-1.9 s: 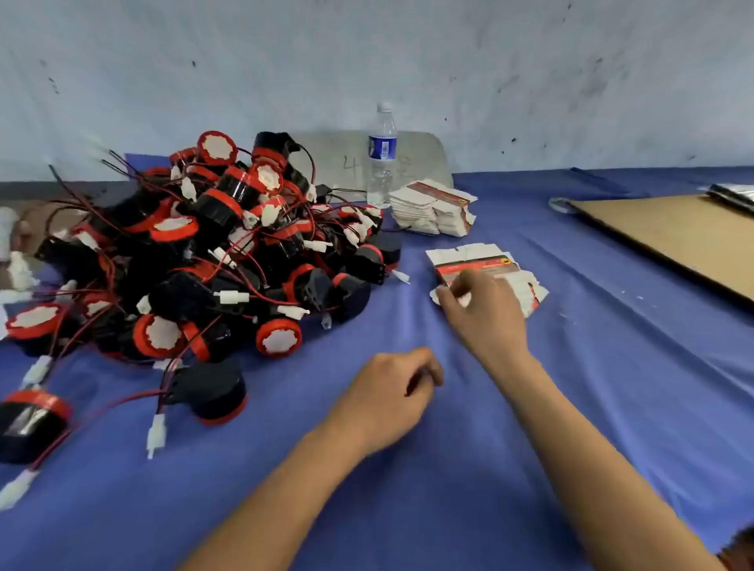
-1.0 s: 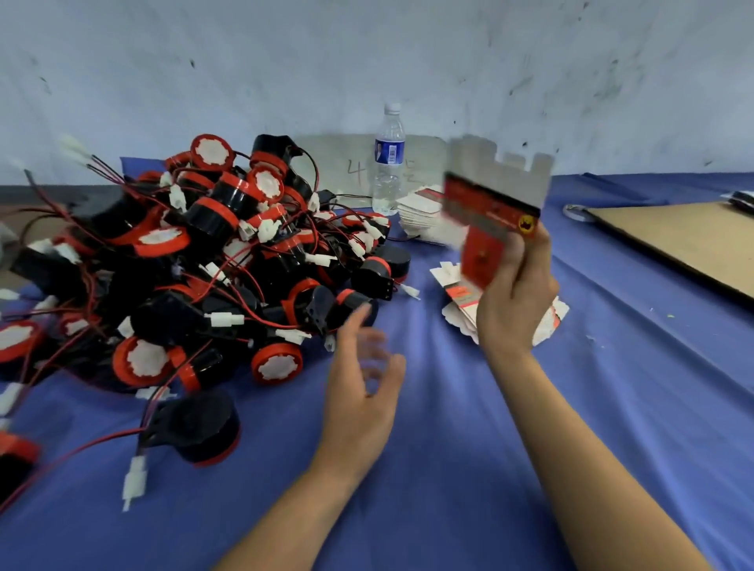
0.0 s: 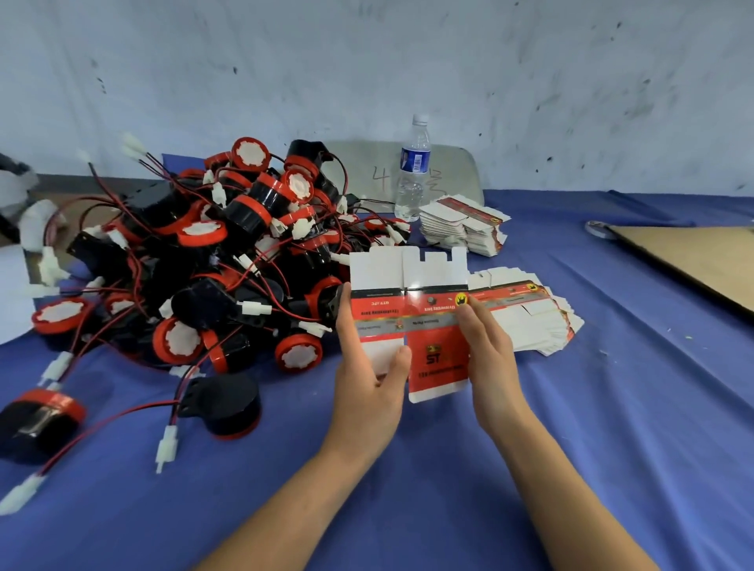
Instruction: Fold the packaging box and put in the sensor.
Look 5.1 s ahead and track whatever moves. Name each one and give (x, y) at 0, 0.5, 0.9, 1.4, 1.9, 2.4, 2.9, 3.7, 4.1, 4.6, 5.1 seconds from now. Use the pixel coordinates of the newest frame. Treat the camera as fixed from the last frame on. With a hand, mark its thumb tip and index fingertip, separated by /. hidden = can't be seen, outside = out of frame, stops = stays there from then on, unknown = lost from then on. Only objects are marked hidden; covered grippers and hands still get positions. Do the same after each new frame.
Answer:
red and white packaging box: (410, 320) (405, 323) (423, 326) (433, 336) (422, 349) (424, 351) (413, 354) (408, 343) (400, 347) (404, 355) (406, 365)
left hand: (406, 341)/(352, 282) (440, 361)/(370, 281) (408, 336)/(374, 286) (450, 355)/(364, 283) (444, 371)/(398, 307) (434, 355)/(393, 292) (401, 350)/(388, 293) (421, 339)/(391, 311) (394, 344)/(384, 304) (389, 337)/(404, 310) (401, 333)/(401, 332)
right hand: (458, 308)/(435, 299) (436, 312)/(411, 291) (430, 327)/(420, 306) (460, 295)/(440, 264) (427, 327)/(406, 311) (431, 327)/(408, 339) (409, 340)/(402, 298) (405, 360)/(385, 364) (402, 357)/(394, 300) (404, 343)/(390, 333) (417, 327)/(407, 320)

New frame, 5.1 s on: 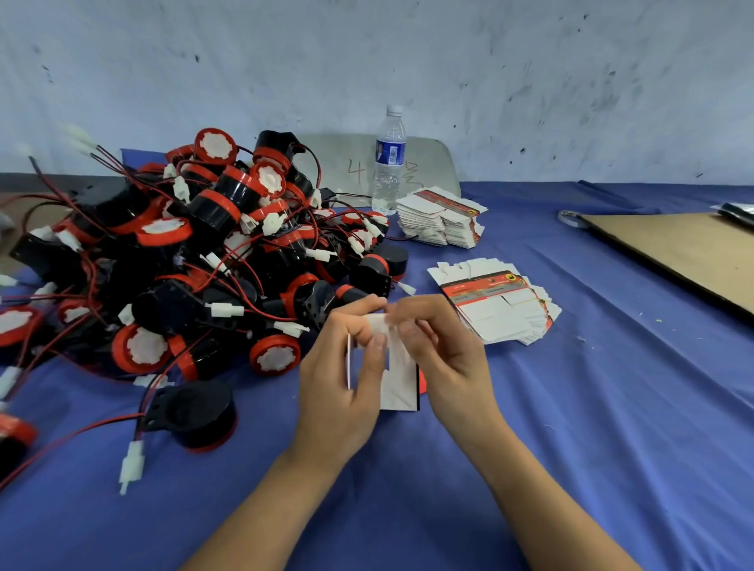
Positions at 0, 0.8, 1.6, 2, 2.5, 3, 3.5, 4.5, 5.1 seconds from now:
red and white packaging box: (389, 363) (416, 351) (417, 359) (394, 344) (406, 337) (393, 332) (405, 390) (383, 433) (400, 386)
black and red wired sensor: (310, 298) (310, 298) (310, 298) (310, 298) (310, 298) (310, 298) (310, 298) (424, 297) (592, 311)
left hand: (382, 330)/(382, 328) (417, 346)/(402, 282) (424, 354)/(414, 285) (394, 330)/(384, 268) (399, 336)/(358, 272) (407, 329)/(378, 293) (335, 336)/(309, 273) (371, 327)/(367, 281) (368, 351)/(348, 364)
right hand: (398, 322)/(388, 316) (427, 308)/(415, 297) (431, 303)/(405, 291) (412, 305)/(388, 285) (427, 301)/(403, 277) (378, 346)/(392, 281) (477, 299)/(455, 282) (431, 295)/(415, 286) (624, 305)/(569, 292)

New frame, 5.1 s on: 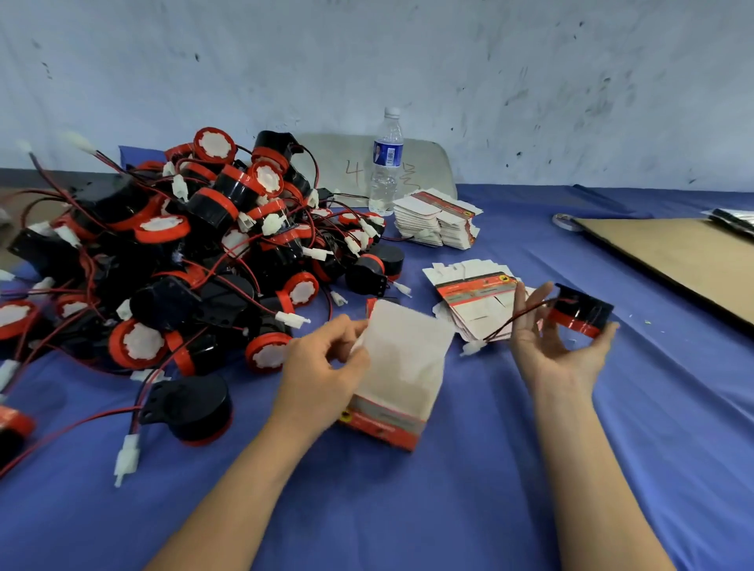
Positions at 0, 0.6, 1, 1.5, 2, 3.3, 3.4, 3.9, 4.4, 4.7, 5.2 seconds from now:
red and white packaging box: (392, 383) (378, 374) (379, 354) (398, 365) (397, 359) (400, 360) (401, 360) (397, 356) (400, 359) (398, 353) (439, 403)
black and red wired sensor: (580, 311) (372, 325) (379, 337) (385, 372) (383, 370) (395, 376) (394, 375) (394, 375) (395, 375) (400, 376) (409, 377)
left hand: (362, 348)/(342, 360) (360, 336)/(350, 301) (367, 362)/(392, 302) (388, 368)/(403, 335) (385, 360)/(403, 308) (399, 363)/(405, 307) (399, 365)/(405, 308) (408, 366)/(404, 307) (401, 368)/(408, 310) (416, 375)/(412, 308) (461, 430)/(472, 394)
right hand: (612, 306)/(559, 293) (357, 335)/(385, 304) (361, 340)/(384, 333) (424, 303)/(448, 269) (413, 306)/(440, 265) (434, 352)/(436, 359) (425, 347)/(424, 353) (410, 365)/(398, 343) (437, 356)/(424, 318) (416, 370)/(407, 361) (484, 338)/(461, 324)

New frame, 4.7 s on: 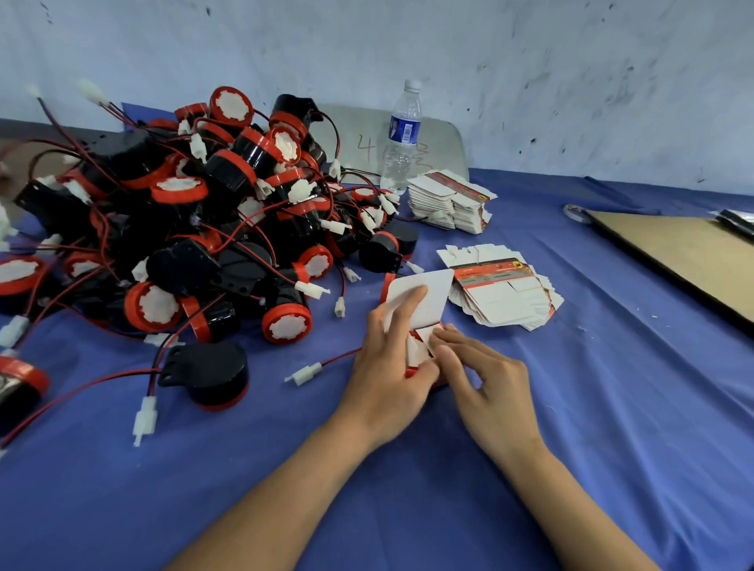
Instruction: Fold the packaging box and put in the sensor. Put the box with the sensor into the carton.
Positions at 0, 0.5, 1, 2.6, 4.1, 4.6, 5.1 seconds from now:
red and white packaging box: (421, 330) (460, 381) (462, 376) (469, 389) hidden hidden hidden
black and red wired sensor: (425, 351) (433, 352) (441, 352) hidden hidden hidden hidden
black and red wired sensor: (389, 288) (389, 288) (389, 288) (389, 288) (389, 288) (410, 313) (414, 311)
left hand: (436, 353)/(437, 285) (478, 408)/(490, 374) (448, 372)/(464, 351) (470, 419)/(471, 343) (381, 330)/(381, 343) (403, 345)/(401, 360) (401, 345)/(399, 361)
right hand: (435, 348)/(425, 339) (509, 319)/(483, 305) (466, 335)/(458, 316) (495, 367)/(477, 364) (702, 402)/outside (470, 312)/(490, 295) (534, 301)/(528, 302)

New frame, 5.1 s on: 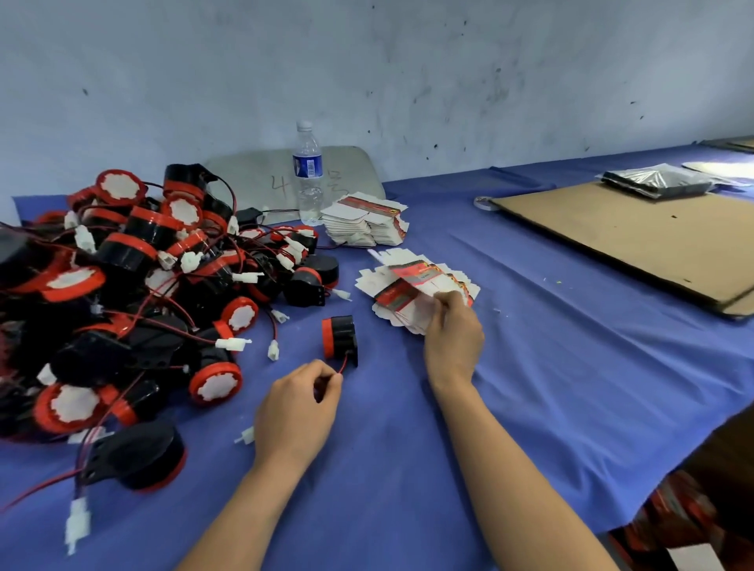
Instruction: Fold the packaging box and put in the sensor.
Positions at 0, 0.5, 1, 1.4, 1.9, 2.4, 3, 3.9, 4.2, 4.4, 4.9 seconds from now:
red and white packaging box: (415, 290) (396, 253) (331, 319) (336, 317) (343, 329) (339, 336) (342, 347) (343, 347) (346, 347) (348, 344) (354, 349)
black and red wired sensor: (339, 338) (319, 331) (304, 325) (285, 316) stops
left hand: (333, 372)/(333, 389) (279, 354)/(284, 345) (314, 349)/(260, 302) (354, 358)/(291, 299) (373, 375)/(307, 303) (343, 346)/(260, 296) (369, 369)/(313, 311) (367, 369)/(313, 308) (368, 371)/(312, 306) (373, 375)/(318, 308) (374, 367)/(337, 301)
right hand: (444, 299)/(441, 301) (444, 299)/(439, 298) (384, 328)/(377, 292) (331, 358)/(386, 267) (336, 340)/(337, 307) (359, 313)/(359, 274) (355, 324)/(331, 307) (348, 328)/(333, 351) (352, 336)/(333, 330) (358, 339)/(346, 292) (371, 315)/(342, 329)

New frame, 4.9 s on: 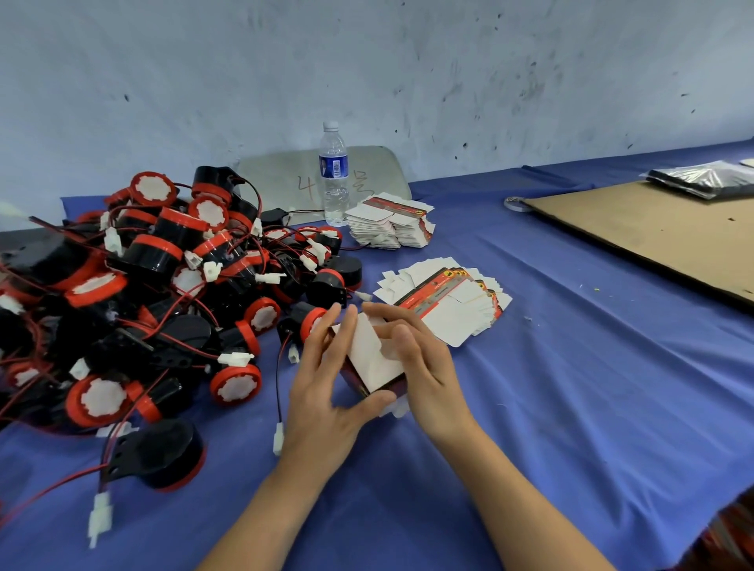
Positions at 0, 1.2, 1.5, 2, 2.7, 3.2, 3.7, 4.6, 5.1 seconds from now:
red and white packaging box: (373, 357) (358, 370) (360, 370) (361, 364) (351, 373) (347, 373) (353, 373) (352, 354) (378, 339)
left hand: (394, 376)/(358, 306) (357, 354)/(365, 337) (360, 352)/(370, 338) (367, 361)/(368, 340) (358, 378)/(347, 334) (353, 376)/(348, 336) (361, 354)/(357, 328) (408, 402)/(343, 304) (315, 354)/(306, 307)
right hand: (393, 321)/(362, 335) (367, 351)/(357, 310) (369, 352)/(375, 296) (379, 331)/(381, 295) (370, 373)/(344, 332) (367, 373)/(339, 333) (379, 368)/(351, 327) (366, 351)/(356, 313) (389, 344)/(405, 292)

